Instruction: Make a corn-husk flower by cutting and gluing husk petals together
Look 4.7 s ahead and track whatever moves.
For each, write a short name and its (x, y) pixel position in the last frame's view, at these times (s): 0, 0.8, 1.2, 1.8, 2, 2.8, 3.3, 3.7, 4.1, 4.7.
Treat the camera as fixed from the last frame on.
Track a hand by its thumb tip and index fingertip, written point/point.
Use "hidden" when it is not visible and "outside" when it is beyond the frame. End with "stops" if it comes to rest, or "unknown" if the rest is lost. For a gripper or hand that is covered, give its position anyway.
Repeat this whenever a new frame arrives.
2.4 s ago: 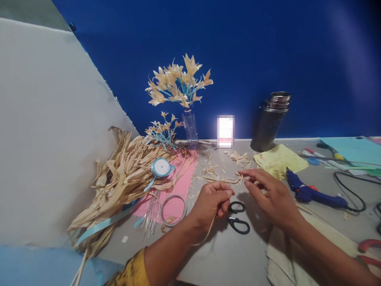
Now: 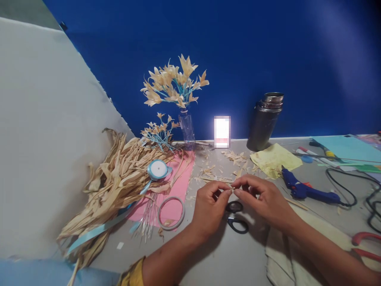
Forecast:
small black-handled scissors: (233, 217) (230, 217) (228, 216) (233, 190) (231, 192) (232, 204) (229, 203) (233, 208) (229, 211) (235, 213)
thin corn-husk strip forming a flower core: (231, 189) (218, 189) (216, 184) (194, 169) (202, 173) (216, 186) (215, 179) (218, 184) (218, 182) (232, 187)
left hand: (231, 191)/(234, 194) (224, 183)/(219, 184) (222, 178)/(218, 181) (196, 165)/(190, 162) (203, 171)/(196, 166) (219, 185)/(218, 190) (213, 174)/(216, 175) (220, 181)/(225, 182) (219, 183)/(225, 178) (234, 186)/(227, 172)
right hand: (236, 188)/(233, 191) (242, 216)/(239, 213) (242, 219)/(239, 214) (240, 200)/(242, 199) (233, 205)/(241, 203) (236, 211)/(245, 213) (240, 213)/(238, 207) (248, 218)/(244, 213) (234, 207)/(234, 209) (231, 183)/(235, 192)

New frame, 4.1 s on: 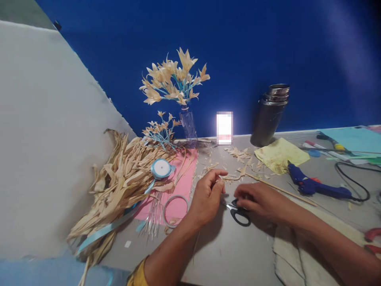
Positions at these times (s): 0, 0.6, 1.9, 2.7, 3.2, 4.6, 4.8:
thin corn-husk strip forming a flower core: (222, 180) (236, 185) (234, 191) (239, 193) (239, 195) (238, 190) (237, 191)
left hand: (223, 181)/(229, 175) (238, 184)/(231, 169) (239, 188)/(228, 196) (244, 193)/(228, 196) (241, 193)/(237, 196) (242, 187)/(238, 200) (243, 188)/(240, 196)
right hand: (240, 204)/(239, 206) (236, 180)/(240, 190) (232, 199)/(232, 201) (234, 203)/(235, 202) (245, 194)/(246, 197) (236, 188)/(244, 196) (237, 188)/(244, 195)

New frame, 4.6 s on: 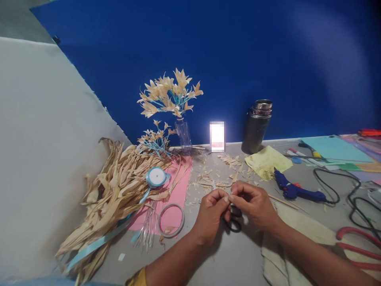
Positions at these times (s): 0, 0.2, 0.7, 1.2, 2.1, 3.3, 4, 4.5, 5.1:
thin corn-husk strip forming a flower core: (229, 199) (229, 199) (228, 202) (231, 193) (220, 183) (218, 183) (222, 185) (221, 185) (226, 188)
small corn-husk petal: hidden hidden hidden hidden hidden (233, 167) (227, 181) (227, 183) (232, 180)
left hand: (233, 196)/(230, 207) (234, 197)/(231, 204) (234, 202)/(230, 208) (229, 195)/(232, 200) (224, 182)/(220, 188) (220, 181)/(218, 188) (226, 182)/(221, 187) (221, 180)/(219, 186) (226, 186)/(226, 189)
right hand: (228, 196)/(235, 203) (229, 196)/(235, 203) (228, 202)/(232, 208) (231, 192)/(237, 200) (247, 166)/(248, 172) (231, 164)/(231, 164) (234, 183)/(226, 184) (236, 171)/(230, 182) (231, 183)/(235, 186)

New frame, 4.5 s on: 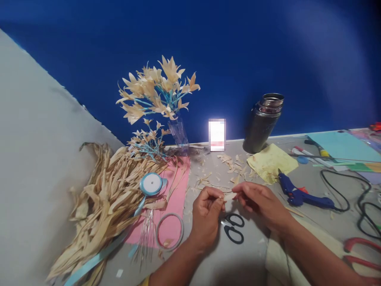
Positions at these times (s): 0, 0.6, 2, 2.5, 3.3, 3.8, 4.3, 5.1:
thin corn-husk strip forming a flower core: (223, 199) (228, 201) (230, 203) (231, 205) (234, 207) (227, 201) (230, 203) (241, 211)
small corn-husk petal: (230, 196) (235, 193) (233, 197) (233, 199) (236, 199) (240, 194) (235, 197) hidden
left hand: (223, 195)/(221, 200) (228, 200)/(228, 202) (232, 202)/(229, 204) (235, 202)/(230, 207) (236, 207)/(232, 211) (231, 202)/(226, 203) (234, 203)/(230, 205) (248, 216)/(243, 217)
right hand: (240, 184)/(232, 193) (234, 198)/(238, 200) (231, 201)/(234, 205) (233, 204)/(236, 208) (235, 205)/(240, 210) (239, 199)/(246, 207) (235, 200)/(239, 206) (242, 214)/(245, 220)

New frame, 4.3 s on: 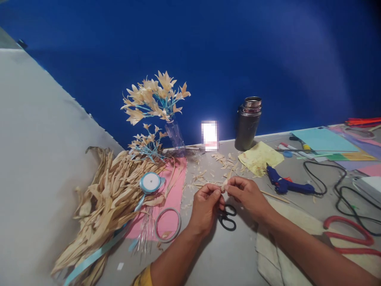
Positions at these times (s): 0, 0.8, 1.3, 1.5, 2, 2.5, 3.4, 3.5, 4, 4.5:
blue hot glue gun: (286, 185) (286, 185) (282, 182) (279, 181) (291, 173) (287, 177) (286, 180) (282, 180) (282, 185) (285, 183)
thin corn-husk strip forming a flower core: (220, 191) (231, 197) (236, 176) (247, 160) (241, 157) (246, 158) (251, 160) (251, 159) (250, 160) (248, 159)
left hand: (223, 190)/(220, 193) (235, 200)/(231, 202) (240, 175)/(234, 178) (252, 156)/(246, 162) (240, 147)/(239, 149) (251, 157)/(246, 161) (255, 158)/(248, 162) (255, 158)/(249, 162) (253, 157)/(248, 162) (252, 158)/(246, 161)
right hand: (225, 188)/(228, 194) (232, 201)/(235, 207) (302, 187)/(288, 177) (297, 189)/(282, 178) (298, 182)/(288, 173) (283, 187)/(279, 185) (283, 188)/(284, 191) (281, 189)/(282, 192) (282, 191)/(285, 195) (282, 189)/(285, 193)

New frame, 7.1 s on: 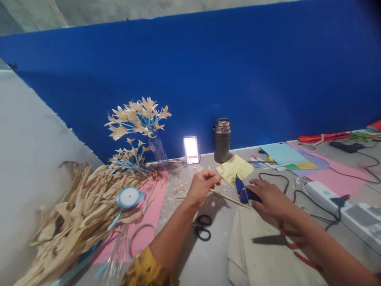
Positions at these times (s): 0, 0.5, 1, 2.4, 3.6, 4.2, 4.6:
blue hot glue gun: (244, 191) (253, 195) stops
thin corn-husk strip forming a flower core: (220, 177) (227, 187) (224, 189) (221, 188) (201, 190) (196, 192) (198, 198)
left hand: (223, 178)/(219, 179) (227, 187)/(231, 191) (224, 187)/(223, 189) (221, 187)/(221, 193) (203, 191)/(202, 193) (194, 192)/(194, 194) (199, 200)/(199, 202)
right hand: (252, 197)/(244, 189) (230, 188)/(233, 193) (236, 179)/(235, 182) (223, 189)/(223, 190) (203, 184)/(203, 185) (200, 193)/(201, 196) (198, 199)/(200, 198)

